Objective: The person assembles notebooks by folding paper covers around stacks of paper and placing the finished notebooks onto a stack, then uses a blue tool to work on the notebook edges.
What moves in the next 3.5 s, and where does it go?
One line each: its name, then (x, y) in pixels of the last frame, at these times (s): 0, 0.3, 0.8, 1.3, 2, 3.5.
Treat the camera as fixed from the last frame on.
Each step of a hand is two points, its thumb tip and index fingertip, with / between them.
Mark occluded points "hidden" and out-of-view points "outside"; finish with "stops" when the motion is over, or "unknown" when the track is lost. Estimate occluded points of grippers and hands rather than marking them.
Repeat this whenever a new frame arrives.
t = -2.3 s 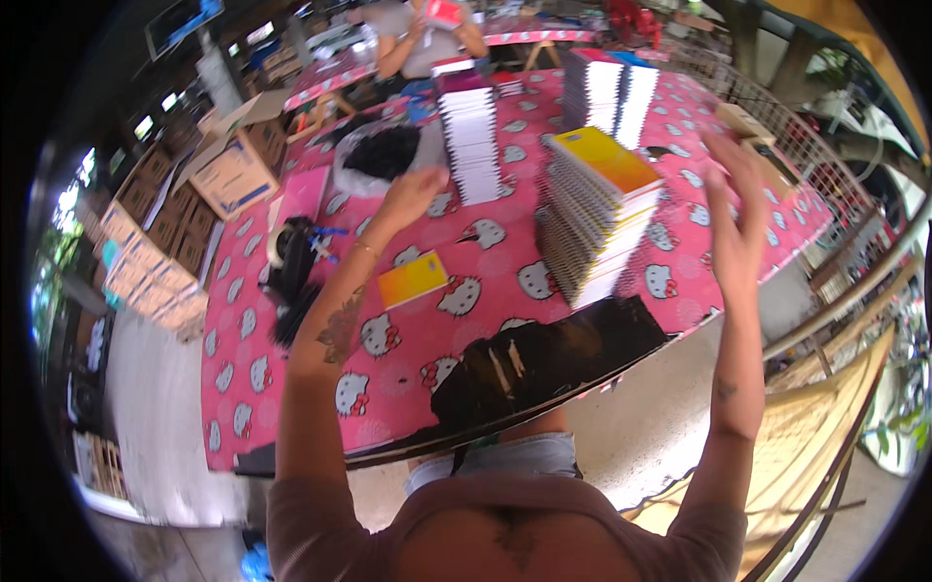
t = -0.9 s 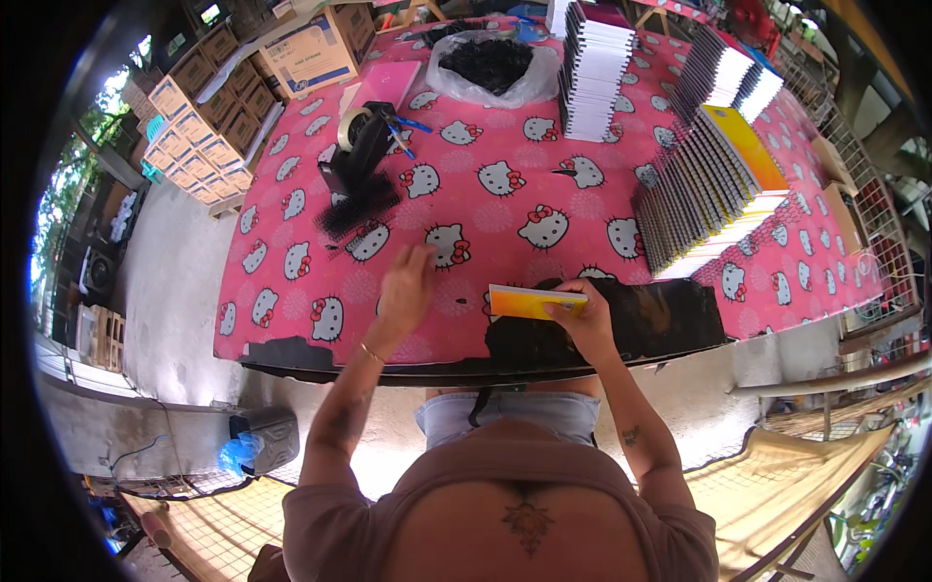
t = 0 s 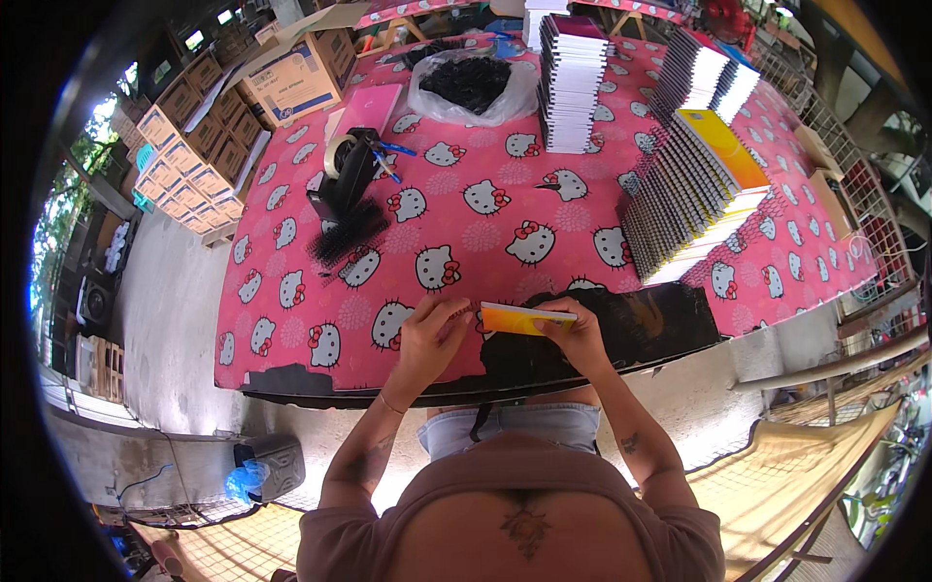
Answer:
yellow-orange notebook: (524, 319) (525, 323) (528, 323) (525, 315) (526, 315) (552, 313)
black spiral binding coil: (462, 319) (466, 320) (486, 311) (491, 292) hidden hidden
left hand: (466, 317)/(465, 303) (477, 317)/(478, 298) (490, 319)/(493, 301) (498, 323)/(491, 275) (520, 321)/(508, 256) (558, 314)/(557, 301)
right hand: (536, 324)/(538, 313) (537, 326)/(538, 315) (541, 327)/(541, 317) (545, 317)/(547, 307) (542, 310)/(546, 295) (538, 320)/(539, 308)

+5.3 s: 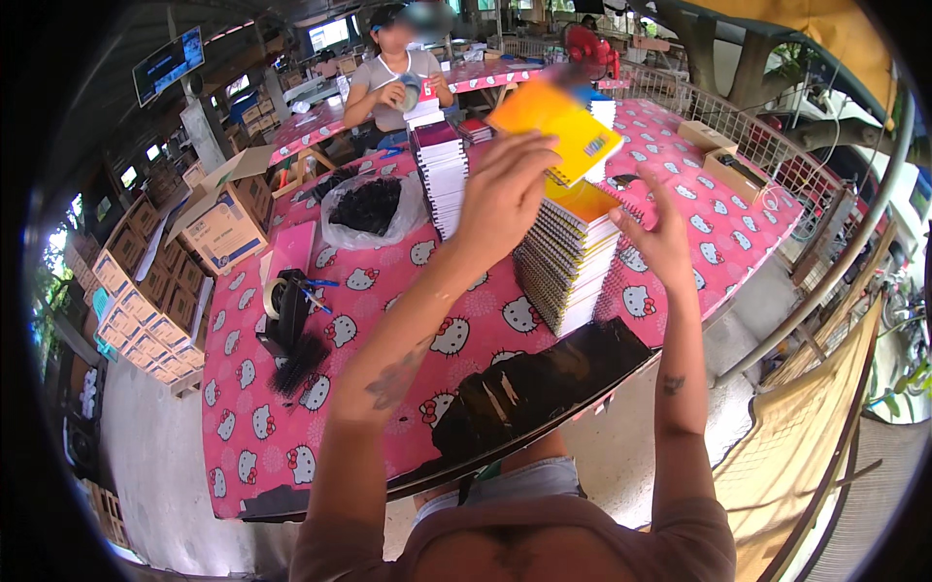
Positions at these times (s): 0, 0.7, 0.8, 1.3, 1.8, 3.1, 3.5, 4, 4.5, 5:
yellow-orange notebook: (555, 128) (582, 189) (582, 189) (539, 197) (503, 214) stops
stack of yellow spiral notebooks: (568, 255) (574, 248) (566, 251) (543, 256) (547, 265) (475, 296) stops
blue-handled pliers: (313, 291) (313, 291) (313, 291) (313, 291) (313, 291) (392, 361) (389, 356) (450, 290) stops
left hand: (538, 172)/(555, 155) (515, 318)/(494, 296) (537, 324)/(508, 300) (540, 332)/(491, 317) (387, 308)/(365, 299) (413, 370)/(409, 355) (405, 361)/(407, 338) (439, 273)/(463, 273) (450, 284)/(469, 278) (443, 274)/(466, 273)
right hand: (617, 215)/(638, 179) (597, 264)/(573, 271) (591, 265)/(567, 275) (567, 307)/(552, 298) (571, 282)/(562, 288) (447, 241)/(422, 187) (453, 266)/(450, 241) (421, 241)/(427, 232) (418, 232)/(419, 226) (421, 257)/(440, 235)

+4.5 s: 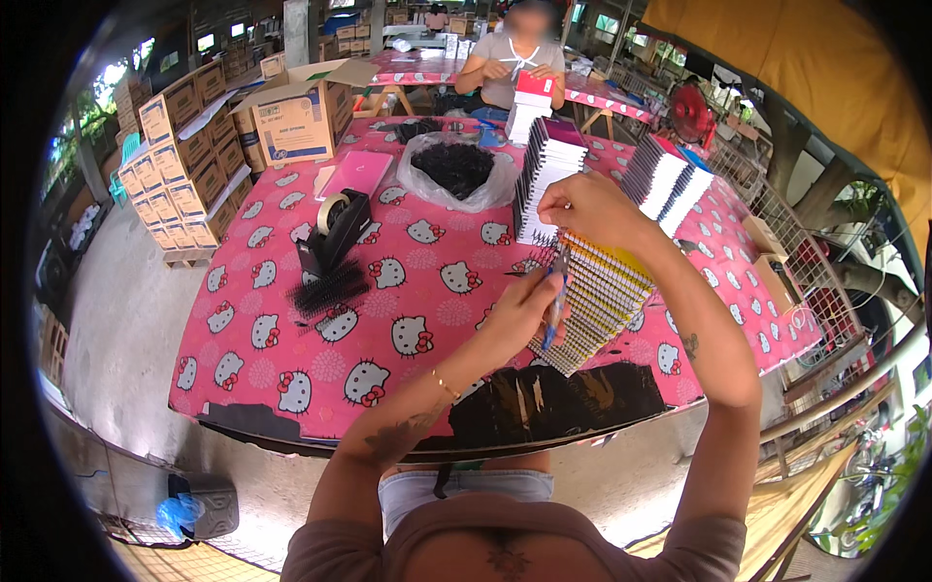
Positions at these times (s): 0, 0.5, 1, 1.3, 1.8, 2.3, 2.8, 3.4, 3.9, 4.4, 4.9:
blue-handled pliers: (556, 288) (555, 287) (552, 296) (547, 295) (540, 301) (540, 300) (538, 305) (535, 312) (534, 317) (533, 324) (530, 325)
left hand: (557, 278)/(567, 280) (552, 267)/(564, 274) (550, 277)/(560, 285) (551, 275)/(562, 282) (550, 283)/(560, 292) (551, 285)/(561, 293) (546, 290)/(556, 299) (545, 297)/(555, 304) (545, 306)/(553, 310) stops
right hand: (545, 217)/(544, 211) (535, 241)/(555, 229) (530, 225)/(545, 218) (531, 245)/(556, 234) (529, 238)/(550, 230) (532, 257)/(547, 240) (531, 265)/(549, 250) (533, 268)/(546, 253) (535, 271)/(539, 260) (533, 273)/(535, 266) (528, 272)/(527, 270)

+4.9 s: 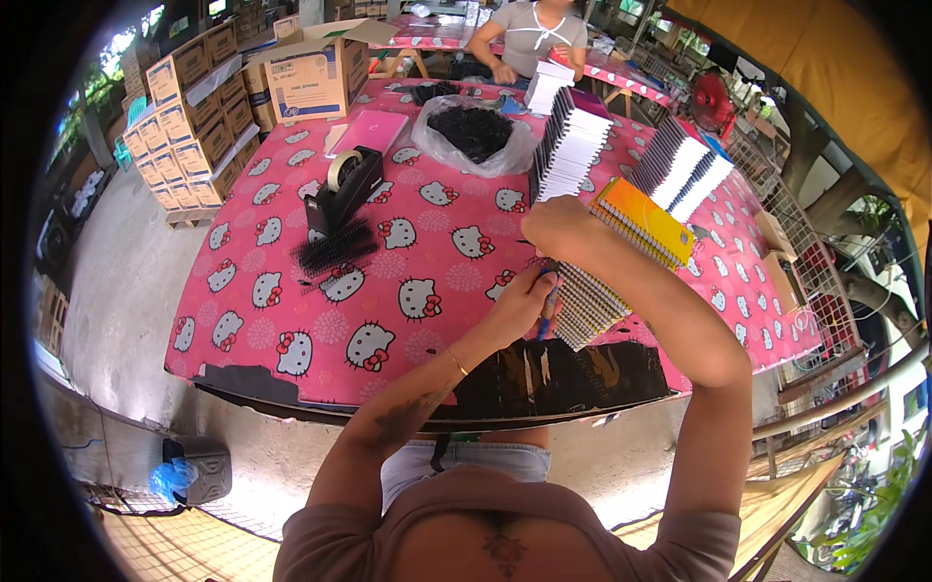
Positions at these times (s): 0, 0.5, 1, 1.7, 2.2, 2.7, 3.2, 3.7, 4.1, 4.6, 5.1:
blue-handled pliers: (548, 294) (544, 296) (543, 302) (540, 310) (537, 311) (536, 314) (533, 315) (531, 317) (530, 319) stops
left hand: (553, 278)/(559, 284) (550, 282)/(554, 289) (549, 289)/(552, 295) (539, 295)/(545, 301) (536, 297)/(542, 306) (540, 295)/(545, 304) (540, 299)/(541, 308) (536, 302)/(540, 310) (532, 305)/(536, 313) stops
right hand: (544, 240)/(543, 238) (544, 248)/(543, 244) (540, 247)/(539, 246) (537, 254)/(534, 252) (532, 259)/(530, 255) (528, 263)/(528, 259) (527, 266)/(524, 262) (526, 266)/(524, 266) (525, 271)/(522, 269) (521, 273)/(519, 271) (520, 277)/(518, 276)

